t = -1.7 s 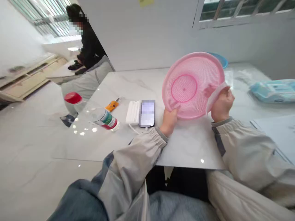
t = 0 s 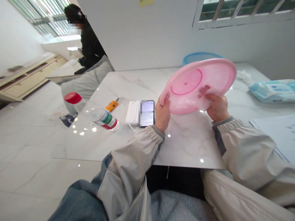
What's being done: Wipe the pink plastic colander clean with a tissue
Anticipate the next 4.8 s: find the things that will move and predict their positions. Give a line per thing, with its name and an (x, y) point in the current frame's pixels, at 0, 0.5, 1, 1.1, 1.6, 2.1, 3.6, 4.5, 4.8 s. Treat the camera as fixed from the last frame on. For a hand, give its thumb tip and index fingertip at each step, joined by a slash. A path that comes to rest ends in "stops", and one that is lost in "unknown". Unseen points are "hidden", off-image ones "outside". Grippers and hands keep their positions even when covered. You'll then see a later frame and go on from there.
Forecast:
pink plastic colander: (197, 85) (195, 79) (202, 72) (201, 77) (198, 86) (196, 84) (202, 70) (199, 87) (198, 86)
white tissue: (205, 102) (197, 101) (199, 101) (203, 98) (206, 98) (205, 98) (202, 99) (209, 96) (208, 96)
left hand: (168, 97)/(168, 91) (168, 96)/(166, 90) (171, 94)/(166, 88) (166, 92)/(159, 84) (170, 97)/(170, 92) (169, 97)/(169, 94) (184, 103)/(185, 103) (171, 96)/(169, 92) (171, 98)/(170, 93)
right hand: (204, 95)/(209, 89) (197, 97)/(200, 92) (196, 98)/(198, 92) (201, 96)/(205, 90) (204, 95)/(208, 89) (202, 97)/(207, 90) (199, 98)/(205, 94) (206, 93)/(208, 87) (204, 94)/(208, 89)

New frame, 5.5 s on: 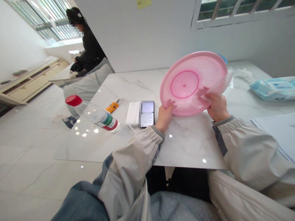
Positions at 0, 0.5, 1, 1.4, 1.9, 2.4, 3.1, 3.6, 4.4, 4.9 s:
pink plastic colander: (194, 83) (194, 83) (194, 82) (194, 81) (194, 75) (194, 84) (196, 83) (199, 86) stops
white tissue: (213, 91) (214, 90) (217, 88) (217, 88) (214, 90) (218, 87) (214, 91) (211, 92) stops
left hand: (175, 104)/(175, 100) (176, 106)/(175, 101) (178, 105)/(177, 102) (179, 103)/(178, 102) (186, 103)/(186, 106) (169, 102)/(164, 95) (169, 101)/(165, 92) (168, 104)/(164, 91) stops

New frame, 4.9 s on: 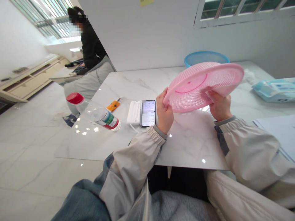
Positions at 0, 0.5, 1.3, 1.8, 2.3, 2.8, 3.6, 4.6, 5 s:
pink plastic colander: (203, 86) (203, 86) (203, 86) (203, 86) (203, 86) (203, 86) (204, 86) (201, 85) (197, 84)
white tissue: (212, 91) (211, 93) (211, 93) (211, 93) (211, 94) (211, 94) (211, 94) (208, 94) (205, 97)
right hand: (207, 91)/(212, 87) (207, 90)/(212, 87) (208, 91)/(213, 87) (208, 91)/(213, 87) (208, 91)/(213, 87) (208, 91)/(212, 87) (208, 91)/(212, 88) (205, 92)/(209, 89) (202, 95)/(207, 90)

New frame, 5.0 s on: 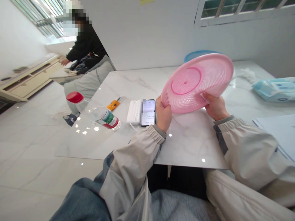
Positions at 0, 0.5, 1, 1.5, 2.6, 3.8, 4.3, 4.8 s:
pink plastic colander: (197, 83) (194, 82) (196, 78) (201, 71) (207, 69) (206, 68) (206, 66) (207, 65)
white tissue: (205, 96) (204, 96) (204, 96) (204, 98) (200, 101) stops
left hand: (169, 106)/(167, 94) (172, 104)/(168, 93) (179, 103)/(172, 93) (186, 103)/(182, 96) (199, 117)/(193, 102) (198, 116)/(191, 100) stops
right hand: (202, 94)/(207, 89) (201, 96)/(207, 92) (201, 95)/(208, 89) (200, 96)/(206, 89) (195, 97)/(194, 91) stops

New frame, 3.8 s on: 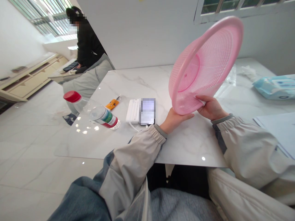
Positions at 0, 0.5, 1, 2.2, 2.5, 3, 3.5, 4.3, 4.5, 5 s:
pink plastic colander: (206, 66) (206, 64) (207, 63) (209, 62) (210, 61) (210, 61) (212, 59) stops

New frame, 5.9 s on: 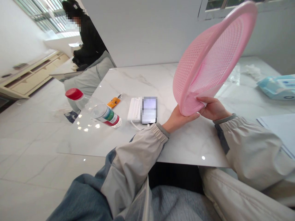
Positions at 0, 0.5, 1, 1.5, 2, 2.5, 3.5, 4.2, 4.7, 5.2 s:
pink plastic colander: (213, 59) (212, 58) (209, 60) (210, 59) (210, 60) (208, 62) (211, 60) (209, 60) (210, 60) (211, 58)
left hand: (203, 114)/(196, 95) (199, 110)/(193, 101) (203, 114)/(196, 96) (201, 114)/(193, 98) (199, 111)/(191, 95) (200, 111)/(195, 95) (200, 111)/(193, 93) (199, 112)/(193, 95) (200, 113)/(194, 95) (199, 110)/(190, 92)

